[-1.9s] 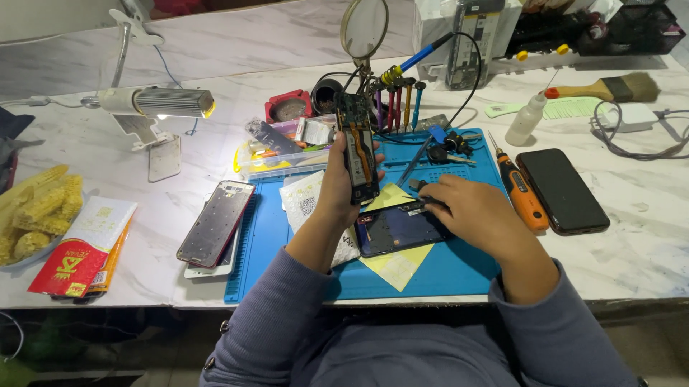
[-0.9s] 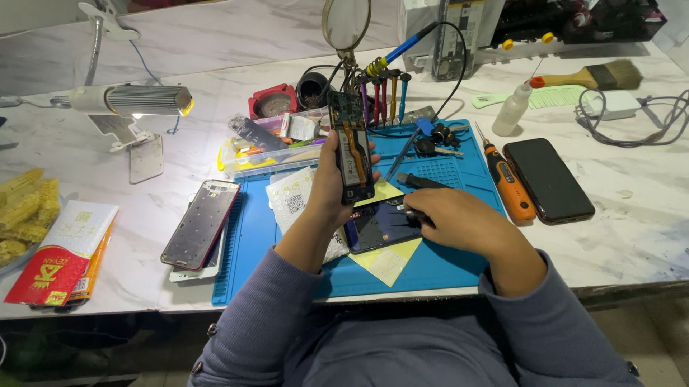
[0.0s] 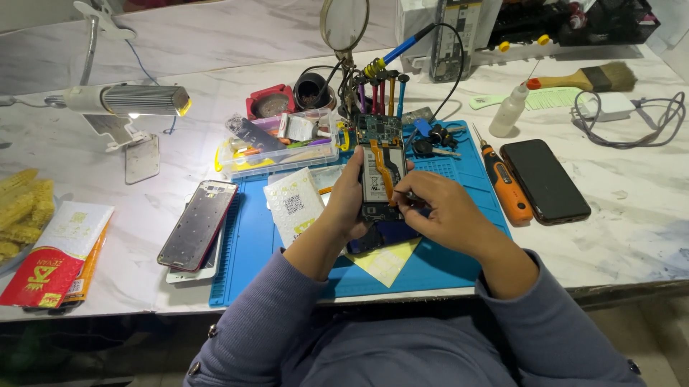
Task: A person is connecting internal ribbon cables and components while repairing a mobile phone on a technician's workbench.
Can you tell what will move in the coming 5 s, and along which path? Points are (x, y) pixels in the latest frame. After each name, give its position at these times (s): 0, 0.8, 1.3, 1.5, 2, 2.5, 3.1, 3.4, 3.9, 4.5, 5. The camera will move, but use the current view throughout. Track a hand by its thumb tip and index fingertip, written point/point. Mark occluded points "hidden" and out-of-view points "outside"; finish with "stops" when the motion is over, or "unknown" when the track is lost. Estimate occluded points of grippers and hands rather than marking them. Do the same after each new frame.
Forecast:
opened phone with exposed battery: (382, 168) (373, 161) (361, 154) (359, 154) (359, 155) (365, 158) (376, 163) stops
small precision screwdriver: (417, 203) (427, 187) (413, 206) (409, 209) (409, 204) (437, 178) (437, 181) (433, 182) (436, 178) (427, 189) (415, 206)
left hand: (359, 145)/(397, 154) (349, 143)/(390, 149) (334, 137)/(377, 142) (333, 137)/(377, 141) (334, 136)/(377, 142) (339, 139)/(384, 146) (353, 140)/(395, 151) (355, 138)/(393, 150) (351, 138)/(396, 151) stops
right hand: (404, 201)/(399, 204) (409, 190)/(404, 187) (414, 221)/(404, 194) (410, 223)/(398, 195) (414, 217)/(399, 190) (415, 181)/(418, 176) (410, 184)/(415, 180) (406, 190)/(410, 185) (411, 182)/(416, 179) (402, 199)/(406, 193) (396, 206)/(396, 202)

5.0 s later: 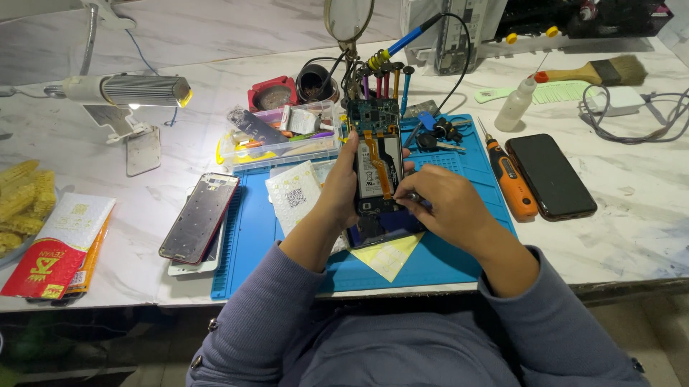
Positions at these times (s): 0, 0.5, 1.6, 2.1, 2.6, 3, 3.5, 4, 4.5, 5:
small precision screwdriver: (420, 200) (417, 197) (404, 204) (406, 199) (405, 198) (406, 197) (400, 202) (399, 201) (397, 203) (403, 200)

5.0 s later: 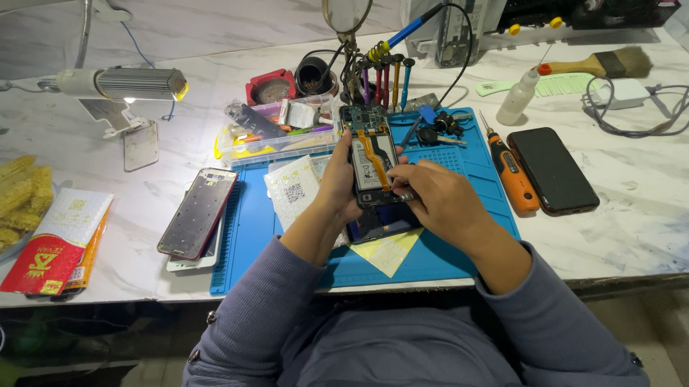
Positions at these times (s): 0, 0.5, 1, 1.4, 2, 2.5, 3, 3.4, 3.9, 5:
opened phone with exposed battery: (371, 156) (372, 156) (370, 154) (369, 155) (362, 147) (351, 139) (350, 138) (351, 138) (353, 138) (367, 140)
small precision screwdriver: (404, 196) (408, 194) (403, 198) (411, 195) (424, 181) hidden hidden hidden hidden (406, 191)
left hand: (348, 131)/(392, 138) (348, 133)/(390, 139) (347, 131)/(391, 139) (346, 129)/(391, 136) (331, 125)/(377, 126) (318, 120)/(369, 119) (319, 121)/(369, 118) (319, 122)/(369, 118) (327, 127)/(374, 125) (352, 133)/(369, 117)
right hand: (399, 188)/(393, 180) (399, 192)/(393, 173) (402, 189)/(392, 185) (404, 189)/(392, 175) (426, 183)/(411, 162) (410, 173)/(394, 155) (410, 175)/(398, 170) (412, 177)/(394, 169) (410, 180)/(397, 174) (407, 190)/(407, 181)

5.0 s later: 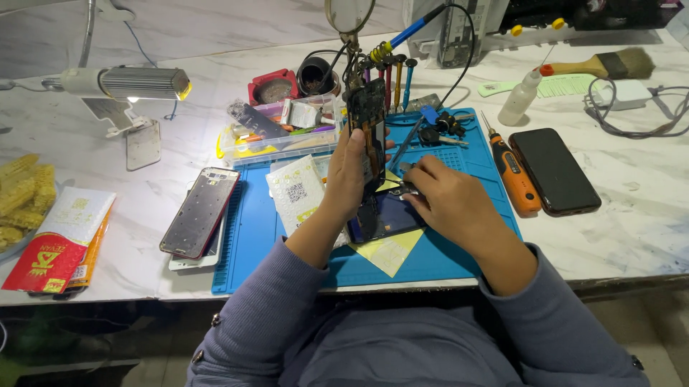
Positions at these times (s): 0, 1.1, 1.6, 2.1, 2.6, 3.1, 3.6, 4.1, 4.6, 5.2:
small precision screwdriver: (408, 190) (407, 188) (407, 190) (413, 192) (414, 191) (415, 191) (413, 191) (410, 188) (437, 168) (425, 158)
left hand: (354, 132)/(371, 116) (353, 132)/(374, 118) (353, 132)/(373, 118) (354, 133)/(374, 117) (368, 139)/(383, 121) (368, 141)/(386, 121) (365, 139)/(381, 118) (352, 131)/(375, 119) (329, 121)/(381, 121) (341, 122)/(385, 124)
right hand: (409, 189)/(409, 181) (409, 191)/(409, 182) (406, 195)/(407, 183) (410, 193)/(411, 185) (410, 193)/(414, 182) (409, 192)/(415, 183) (408, 192)/(413, 182) (406, 192)/(410, 166) (430, 168)/(433, 154) (422, 161)/(414, 151)

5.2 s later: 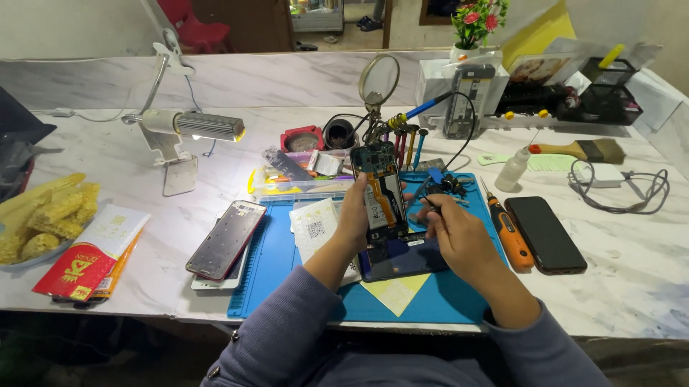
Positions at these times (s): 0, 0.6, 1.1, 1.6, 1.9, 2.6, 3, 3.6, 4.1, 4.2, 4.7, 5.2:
opened phone with exposed battery: (380, 193) (368, 191) (366, 191) (363, 188) (366, 191) (365, 189) (363, 189) (376, 197) (398, 216) stops
small precision screwdriver: (433, 209) (429, 207) (409, 224) hidden hidden hidden (411, 234) (426, 198) hidden hidden hidden hidden
black motherboard cover plate: (378, 257) (378, 257) (378, 257) (384, 256) (386, 253) (393, 247) (416, 255) (413, 214) (408, 180) (407, 179) (414, 196) (432, 164)
dark blue phone back cover: (405, 257) (405, 257) (405, 257) (396, 264) (393, 264) (399, 259) (425, 258) stops
left hand: (364, 174)/(399, 179) (351, 170)/(383, 176) (347, 167)/(380, 175) (344, 166)/(376, 173) (346, 167)/(381, 176) (345, 167)/(379, 175) (341, 167)/(379, 175) (358, 172)/(383, 184) (388, 180)/(412, 199) (391, 180)/(413, 199) (387, 181)/(408, 200) (391, 182)/(417, 205)
right hand: (431, 211)/(423, 202) (421, 222)/(417, 216) (404, 236)/(398, 225) (389, 273)/(369, 252) (385, 281)/(366, 249) (383, 275)/(377, 246) (410, 241)/(402, 233) (411, 207)/(403, 187) (421, 175)/(427, 184) (418, 176)/(423, 183) (423, 182)/(427, 175) (430, 175)/(435, 180)

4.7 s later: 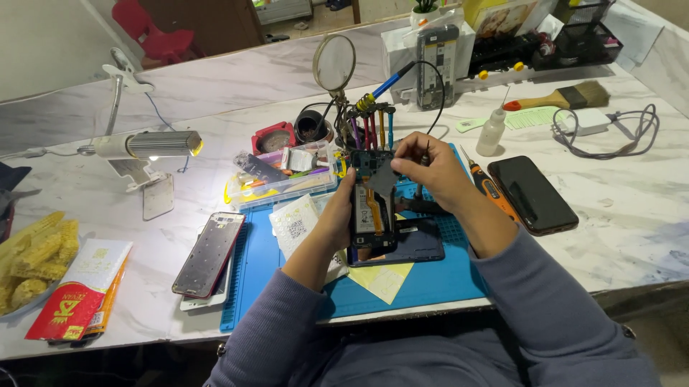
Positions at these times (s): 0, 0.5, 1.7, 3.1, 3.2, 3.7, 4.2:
black motherboard cover plate: (382, 180) (394, 144) (419, 123) (377, 167) stops
left hand: (355, 167)/(384, 182) (358, 168)/(393, 187) stops
right hand: (394, 163)/(397, 154) (398, 154)/(403, 159) (425, 136)/(412, 139) (388, 162)/(391, 153) (387, 165)/(392, 156) (388, 166)/(391, 159) (389, 166)/(387, 161)

